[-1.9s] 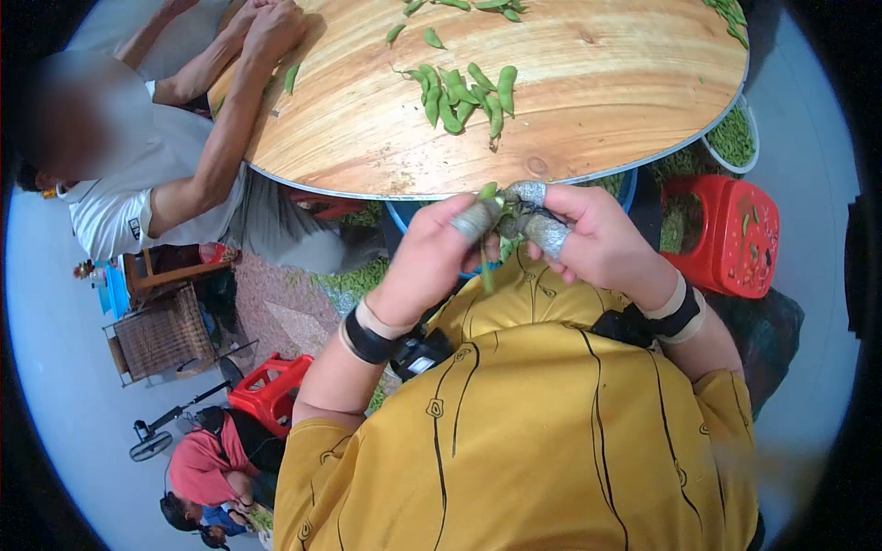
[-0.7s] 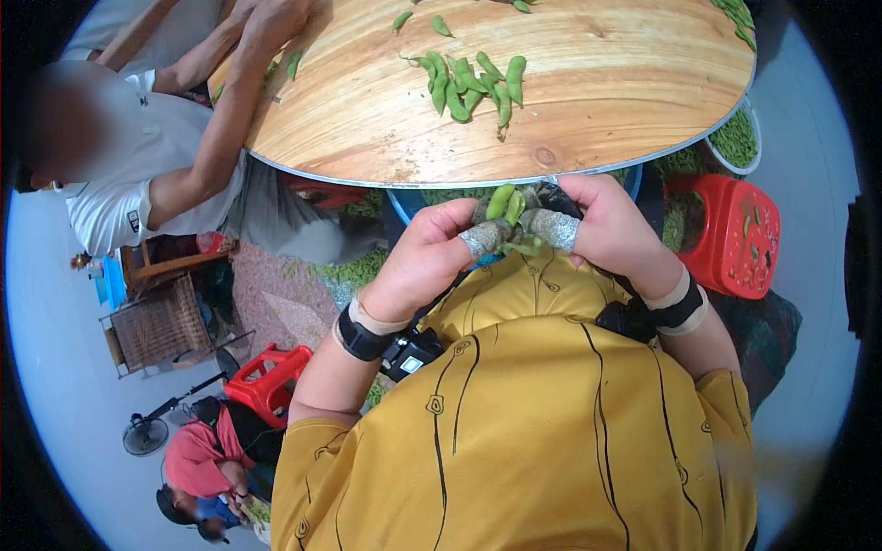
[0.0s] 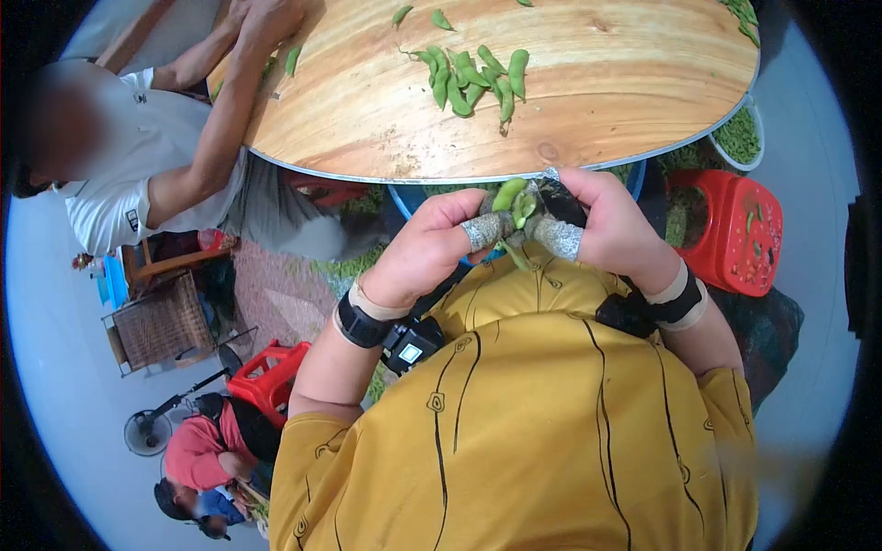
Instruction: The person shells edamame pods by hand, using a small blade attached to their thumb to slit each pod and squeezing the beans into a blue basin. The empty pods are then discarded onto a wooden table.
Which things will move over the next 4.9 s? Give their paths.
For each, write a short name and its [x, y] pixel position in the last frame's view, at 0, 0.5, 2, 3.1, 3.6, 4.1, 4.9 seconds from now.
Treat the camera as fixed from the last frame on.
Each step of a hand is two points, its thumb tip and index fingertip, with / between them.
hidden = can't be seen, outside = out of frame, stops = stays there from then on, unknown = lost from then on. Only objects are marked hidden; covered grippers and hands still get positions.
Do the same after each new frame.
green edamame pod: [515, 202] [520, 209] [472, 205] hidden hidden hidden hidden
green edamame pod: hidden hidden [520, 235] [520, 179] [514, 189] [516, 198] [516, 247]
left hand: [503, 219]/[514, 229] [507, 229]/[518, 235] [473, 223]/[461, 169] [506, 207]/[517, 208] [503, 215]/[500, 200] [501, 217]/[520, 227] [478, 264]/[501, 260]
right hand: [529, 231]/[525, 207] [534, 241]/[521, 210] [536, 236]/[536, 222] [552, 214]/[517, 172] [540, 212]/[510, 198] [553, 204]/[550, 170] [547, 238]/[550, 216]

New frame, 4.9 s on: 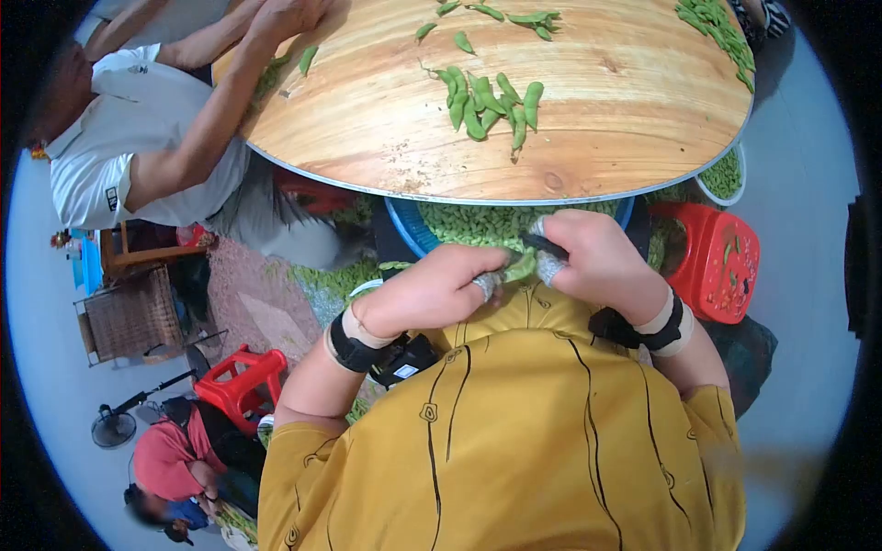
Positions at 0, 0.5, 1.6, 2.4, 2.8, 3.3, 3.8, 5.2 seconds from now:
green edamame pod: [520, 267] [412, 271] hidden hidden hidden hidden hidden hidden
plump green edamame pod: [532, 103] [529, 104] [555, 171] [542, 196] [538, 213] [526, 254] [518, 247] [524, 269]
left hand: [482, 281]/[504, 279] [395, 278]/[404, 261] [555, 203]/[560, 197] [533, 222]/[523, 205] [530, 241]/[546, 237] [511, 272]/[516, 269] [502, 266]/[509, 256] [497, 286]/[492, 278]
right hand: [549, 260]/[553, 240] [557, 106]/[553, 85] [594, 220]/[566, 183] [566, 220]/[539, 200] [565, 242]/[544, 215] [548, 260]/[558, 240] [543, 255]/[547, 232] [542, 269]/[551, 252]

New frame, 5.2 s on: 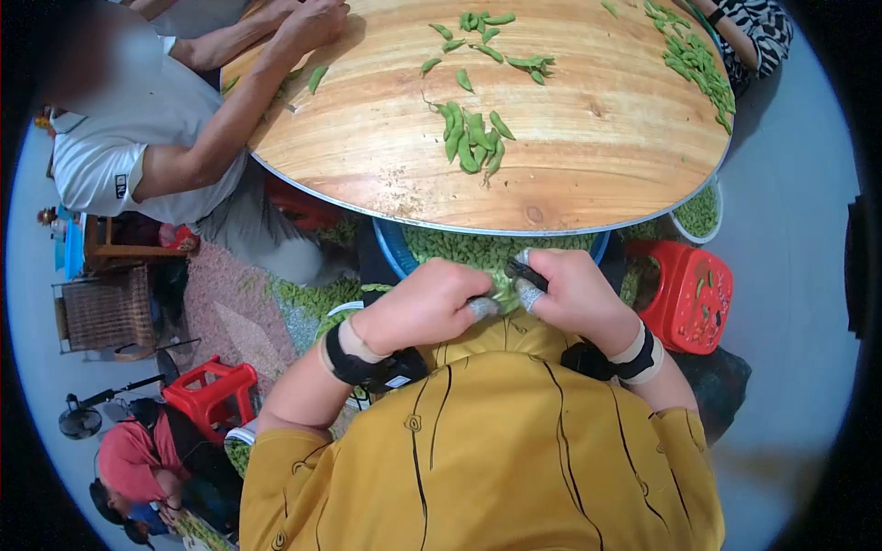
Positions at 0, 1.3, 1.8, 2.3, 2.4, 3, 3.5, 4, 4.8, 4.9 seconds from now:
green edamame pod with stem: [495, 156] [517, 197] [522, 212] [516, 230] [513, 232] [516, 248] [509, 256] [513, 238] [510, 223] [510, 222]
left hand: [479, 306]/[475, 299] [513, 215]/[527, 205] [508, 230]/[521, 218] [515, 247]/[517, 238] [495, 250]/[494, 233] [515, 261]/[527, 265] [504, 281]/[513, 264] [493, 242]/[505, 215] [502, 242]/[516, 232] [499, 243]/[514, 234]
right hand: [521, 293]/[530, 278] [556, 241]/[542, 200] [555, 243]/[529, 200] [543, 254]/[519, 226] [545, 263]/[517, 229] [552, 256]/[534, 240] [539, 266]/[531, 249] [543, 238]/[535, 239] [545, 254]/[521, 217] [550, 264]/[521, 224]

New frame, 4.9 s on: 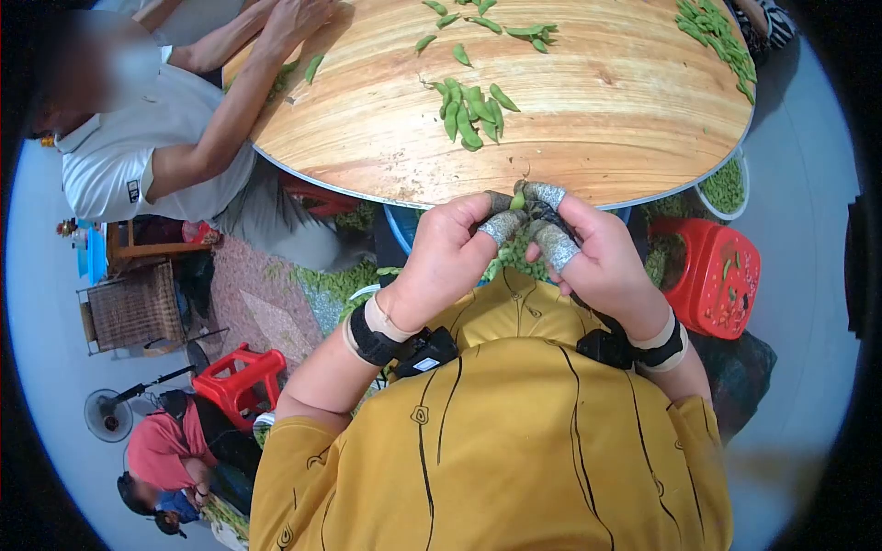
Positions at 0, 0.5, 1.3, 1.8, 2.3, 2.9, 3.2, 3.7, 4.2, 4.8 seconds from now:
small green edamame pod: [504, 98] [504, 98] [504, 98] [506, 82] [522, 174] [532, 188] [535, 195] [529, 198] [523, 237] [510, 259]
left hand: [502, 224]/[518, 215] [511, 219]/[527, 221] [413, 295]/[415, 281] [456, 278]/[452, 258] [508, 197]/[529, 207] [501, 208]/[509, 193] [521, 219]/[523, 223] [514, 217]/[526, 220] [499, 246]/[511, 243] [490, 270]/[506, 280]
right hand: [556, 247]/[523, 204] [553, 233]/[525, 209] [544, 224]/[550, 215] [508, 86]/[518, 77] [547, 188]/[532, 169] [557, 215]/[530, 192] [557, 212]/[530, 199] [555, 224]/[527, 202] [531, 254]/[545, 231] [530, 257]/[534, 238]

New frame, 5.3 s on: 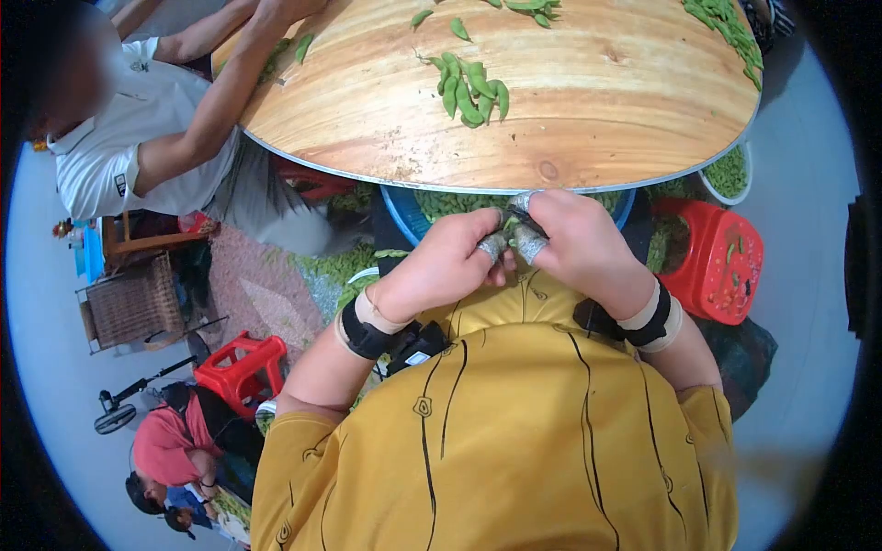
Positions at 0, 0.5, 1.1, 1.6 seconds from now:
small green edamame pod: [507, 227] [394, 250] hidden hidden
curved green edamame pod: [502, 96] [502, 96] [535, 156] [532, 169]
left hand: [493, 250]/[513, 251] [383, 259]/[386, 248] [525, 185]/[540, 182] [517, 189]/[527, 181]
right hand: [531, 240]/[533, 220] [526, 104]/[529, 87] [542, 151]/[533, 141] [562, 199]/[534, 168]

